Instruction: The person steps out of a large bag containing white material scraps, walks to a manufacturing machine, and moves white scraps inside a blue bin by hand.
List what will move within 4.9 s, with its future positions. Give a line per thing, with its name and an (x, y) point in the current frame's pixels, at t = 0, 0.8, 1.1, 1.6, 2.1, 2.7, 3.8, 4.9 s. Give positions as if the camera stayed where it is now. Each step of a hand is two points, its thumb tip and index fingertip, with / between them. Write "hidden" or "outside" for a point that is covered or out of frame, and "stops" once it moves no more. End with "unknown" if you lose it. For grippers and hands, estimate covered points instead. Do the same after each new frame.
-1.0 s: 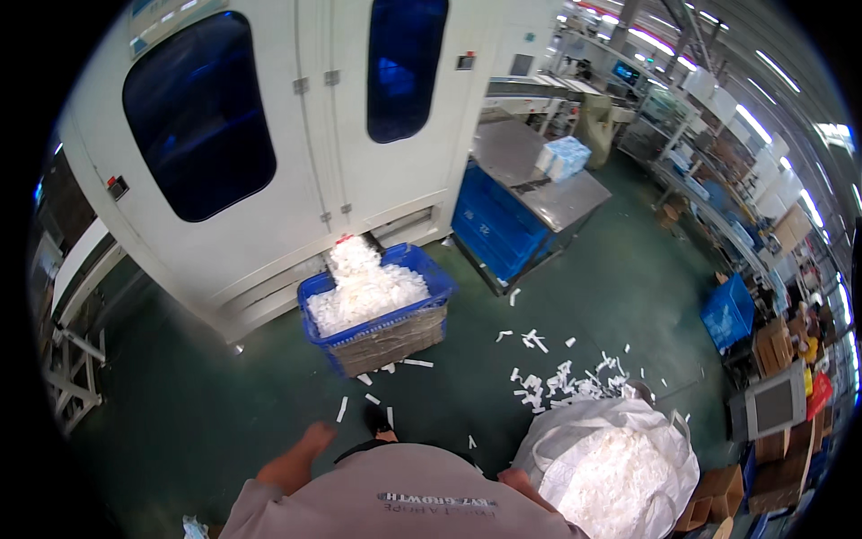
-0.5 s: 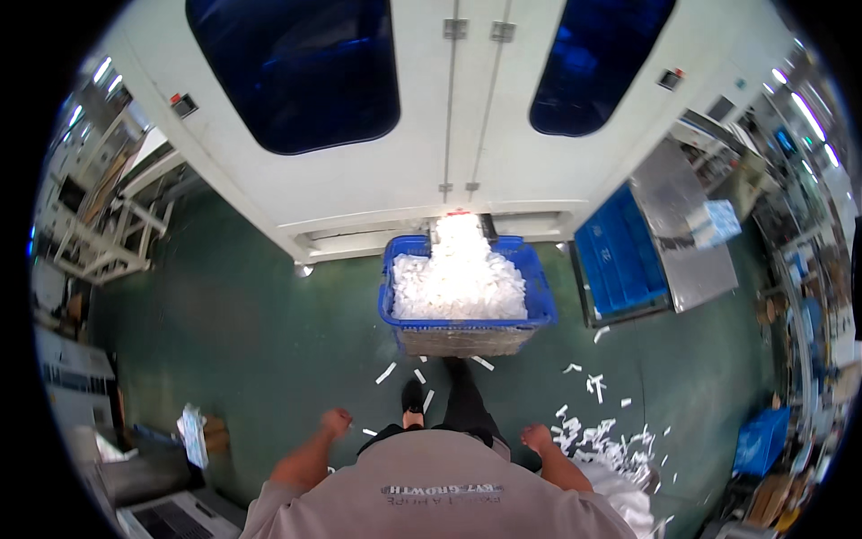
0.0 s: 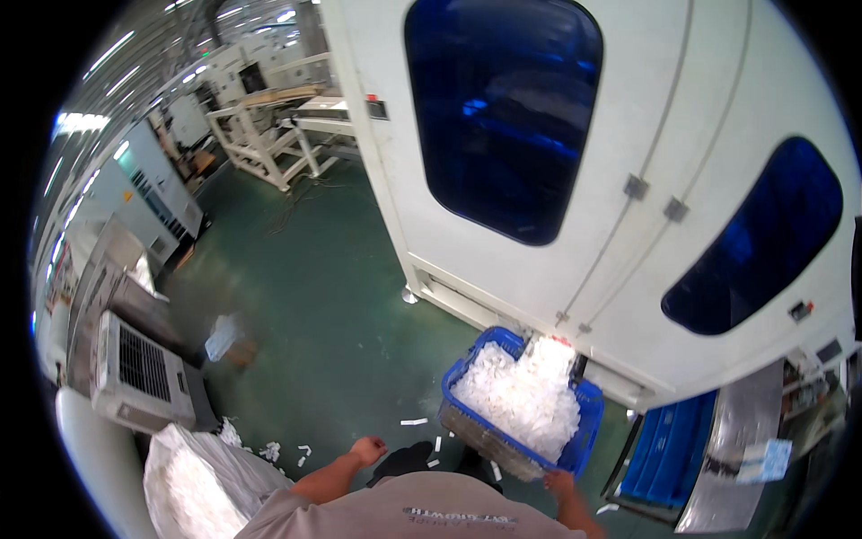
left hand: (385, 450)/(380, 448) (370, 463)/(368, 461) (383, 434)/(379, 432) (369, 455)/(364, 455) (353, 444)/(352, 445) (368, 493)/(367, 492) (396, 485)/(394, 485) (398, 485)/(394, 484)
right hand: (546, 476)/(546, 479) (547, 459)/(548, 460) (542, 468)/(544, 469) (535, 475)/(535, 476) (517, 453)/(523, 452) (542, 391)/(551, 379) (554, 375)/(556, 375) (546, 353)/(555, 344)

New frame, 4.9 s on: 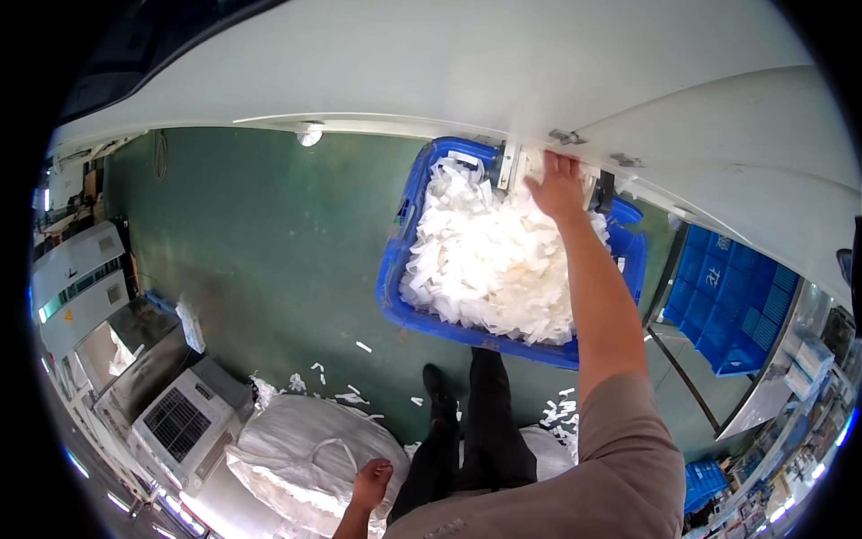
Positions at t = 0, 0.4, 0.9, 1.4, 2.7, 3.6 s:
blue plastic bin: (506, 257) (506, 257) (506, 257) (506, 257) (506, 257) (483, 285)
pile of white material scraps: (501, 256) (506, 259) (500, 259) (493, 259) (508, 254) (487, 273)
left hand: (390, 468)/(387, 463) (391, 463)/(389, 458) (391, 452)/(387, 448) (404, 466)/(402, 463) (418, 378)/(410, 366) (389, 346)/(390, 346)
right hand: (534, 180)/(548, 158) (538, 316)/(546, 303) (541, 185)/(565, 156) (523, 180)/(538, 161) (477, 303)/(477, 267) (596, 338)/(600, 329)

